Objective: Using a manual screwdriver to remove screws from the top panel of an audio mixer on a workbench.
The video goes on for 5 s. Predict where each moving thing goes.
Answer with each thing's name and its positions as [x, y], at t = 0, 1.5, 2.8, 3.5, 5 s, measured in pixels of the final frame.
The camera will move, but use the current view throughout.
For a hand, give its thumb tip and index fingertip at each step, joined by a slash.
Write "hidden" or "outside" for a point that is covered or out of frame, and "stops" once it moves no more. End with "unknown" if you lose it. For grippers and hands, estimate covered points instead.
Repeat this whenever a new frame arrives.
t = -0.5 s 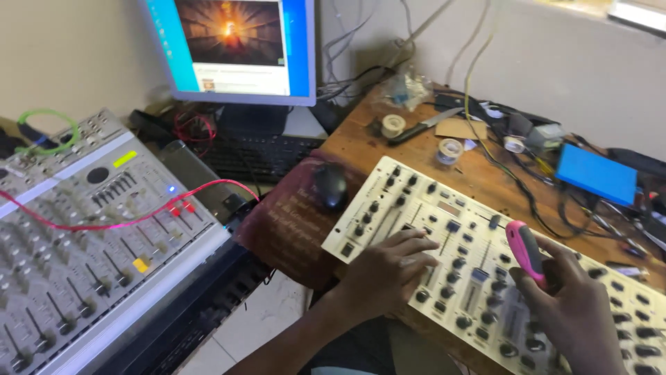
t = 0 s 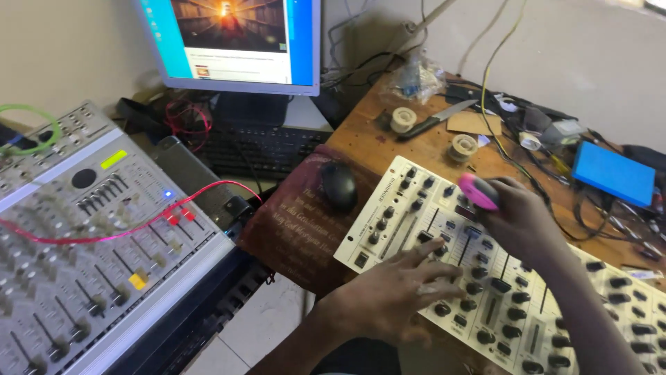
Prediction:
pink and grey screwdriver: [480, 194] [598, 238] outside outside outside
left hand: [427, 345]/[468, 295] outside outside outside [458, 245]/[437, 210]
right hand: [471, 210]/[469, 188] [613, 268]/[594, 232] outside outside/[653, 294] outside

